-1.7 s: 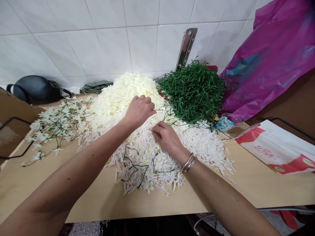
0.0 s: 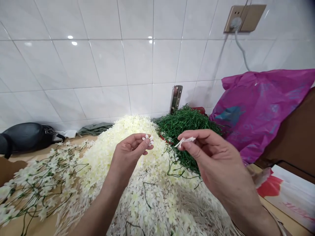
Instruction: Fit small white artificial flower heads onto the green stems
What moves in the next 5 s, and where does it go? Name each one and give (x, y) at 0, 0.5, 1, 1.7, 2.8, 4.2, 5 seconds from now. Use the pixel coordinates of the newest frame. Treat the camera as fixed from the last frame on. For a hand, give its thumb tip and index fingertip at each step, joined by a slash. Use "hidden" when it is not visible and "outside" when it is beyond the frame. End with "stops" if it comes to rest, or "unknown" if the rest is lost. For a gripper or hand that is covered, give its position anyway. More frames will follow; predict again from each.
small white flower head: (148, 140) (151, 144) (155, 144) (155, 146) (155, 145) (156, 145) (152, 143)
white spiky stamen piece: (185, 141) (168, 141) hidden hidden hidden hidden hidden
left hand: (153, 139)/(149, 139) (154, 141)/(151, 144) (155, 145)/(151, 145) (158, 145)/(156, 149) (159, 145)/(154, 146) (155, 145)/(153, 142) (154, 142)/(154, 140)
right hand: (181, 144)/(182, 141) (165, 142)/(167, 144) (158, 146)/(157, 142) (157, 143)/(157, 149) (156, 144)/(156, 145) (156, 142)/(156, 145) (155, 144)/(152, 144)

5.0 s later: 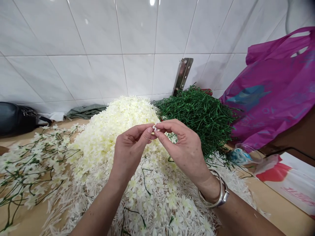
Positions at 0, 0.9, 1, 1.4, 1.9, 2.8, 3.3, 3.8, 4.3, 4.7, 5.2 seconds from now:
left hand: (156, 128)/(156, 126) (157, 130)/(155, 129) (156, 130)/(155, 130) (157, 130)/(156, 131) (158, 129)/(156, 130) (154, 128)/(154, 131) (155, 130)/(153, 129) (155, 133)/(153, 135) (156, 129)/(153, 131) (160, 130)/(155, 131) (147, 124)/(145, 128)
right hand: (157, 131)/(153, 131) (156, 131)/(153, 134) (156, 132)/(153, 134) (157, 131)/(153, 135) (155, 132)/(154, 133) (155, 132)/(153, 134) (156, 131)/(151, 135) (157, 132)/(152, 137) (159, 130)/(156, 135) (157, 130)/(156, 134) (161, 127)/(161, 130)

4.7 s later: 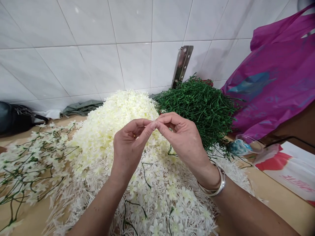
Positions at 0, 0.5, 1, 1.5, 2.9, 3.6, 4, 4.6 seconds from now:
small white flower head: (156, 123) (147, 120) (133, 122) (146, 132) (134, 166) (134, 167) (138, 167) (139, 166)
white spiky stamen piece: hidden hidden hidden hidden (143, 153) (136, 174) (139, 172) (141, 169)
left hand: (158, 124)/(154, 125) (145, 118)/(143, 122) (134, 120)/(132, 116) (152, 130)/(149, 129) (134, 164)/(130, 162) (137, 168)/(134, 163) (134, 173)/(138, 166) (138, 171)/(138, 164)
right hand: (155, 123)/(155, 128) (160, 121)/(160, 123) (177, 143)/(174, 149) (162, 159)/(161, 165) (144, 153)/(148, 157) (133, 176)/(141, 178) (138, 174)/(141, 175) (139, 171)/(143, 174)

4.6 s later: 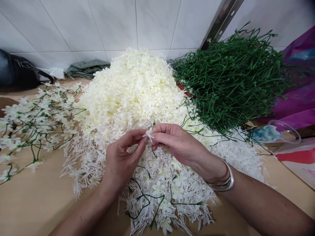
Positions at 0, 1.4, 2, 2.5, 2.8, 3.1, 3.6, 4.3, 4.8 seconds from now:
green forked stem: (146, 168) (146, 168) (146, 168) (146, 168) (148, 135) (149, 135) (150, 145) (148, 148) (153, 152)
small white flower head: (149, 134) (145, 134) (167, 117) (212, 71) (193, 134) (176, 139) (171, 145) (167, 148) (172, 148)
white spiky stamen piece: (151, 137) (147, 137) (168, 119) (213, 78) (196, 139) (180, 143) (173, 149) (169, 151) (175, 153)
left hand: (146, 139)/(147, 132) (144, 137)/(145, 136) (146, 138)/(149, 133) (156, 135)/(162, 136) (147, 125)/(150, 127) (151, 133)/(153, 131) (162, 140)/(161, 142) (163, 142)/(163, 148) (167, 145)/(169, 153)
right hand: (148, 138)/(152, 142) (145, 134)/(145, 129) (166, 114)/(166, 119) (207, 72)/(214, 74) (188, 129)/(187, 127) (175, 135)/(174, 135) (170, 141)/(168, 140) (167, 145)/(166, 144) (172, 145)/(171, 145)

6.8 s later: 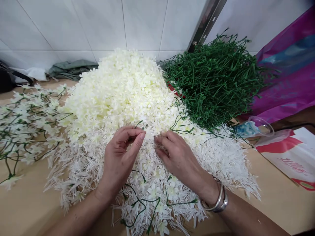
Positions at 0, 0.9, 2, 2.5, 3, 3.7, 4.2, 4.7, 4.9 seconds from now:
green forked stem: (135, 128) (116, 123) stops
small white flower head: hidden (153, 142) (144, 136) (148, 136) (152, 137) (155, 143) (162, 146) (168, 135) (166, 138)
white spiky stamen piece: hidden (169, 137) (176, 131) (174, 131) (162, 145) (156, 146) (166, 145) (172, 135) (170, 137)
left hand: (145, 135)/(145, 135) (142, 141)/(146, 139) (149, 133)/(145, 133) (148, 136)/(144, 136) (156, 139)/(153, 137) (156, 144)/(159, 140) (157, 153)/(167, 148) (123, 131)/(133, 130) (122, 132)/(128, 130)
right hand: (157, 146)/(154, 147) (165, 138)/(162, 138) (170, 130)/(163, 127) (170, 134)/(172, 135) (162, 144)/(164, 145) (159, 144)/(157, 145) (160, 145)/(163, 141) (168, 135)/(170, 135) (166, 136)/(166, 137)

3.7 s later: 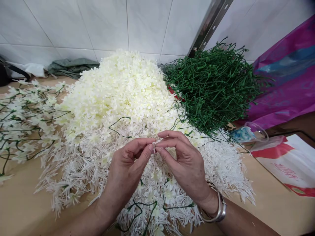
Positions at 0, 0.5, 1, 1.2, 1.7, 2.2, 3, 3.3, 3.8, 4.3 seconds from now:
green forked stem: (115, 124) (115, 124) (115, 124) (115, 124) (117, 121) (119, 127) (143, 150) (143, 152) stops
small white flower head: (154, 145) (161, 148) (167, 138) (165, 140) (161, 143) (159, 143) (166, 148) (165, 150) (165, 152) (161, 150)
white spiky stamen piece: (155, 148) (165, 147) (171, 138) (169, 140) (165, 141) (163, 142) (169, 150) (167, 152) (168, 153) (162, 152)
left hand: (155, 146)/(158, 142) (155, 155)/(166, 150) (122, 132)/(132, 131) (121, 133)/(127, 131) (122, 118)/(124, 116) (122, 135)/(123, 137) (152, 148)/(160, 147) (154, 151)/(163, 150) (154, 151)/(161, 153) (154, 151)/(158, 154)
right hand: (158, 147)/(156, 148) (158, 147)/(161, 144) (167, 137)/(169, 138) (165, 139)/(165, 139) (161, 141)/(162, 142) (160, 142)/(161, 142) (164, 149)/(165, 150) (163, 152)/(165, 154) (165, 152)/(167, 153) (160, 152)/(164, 153)

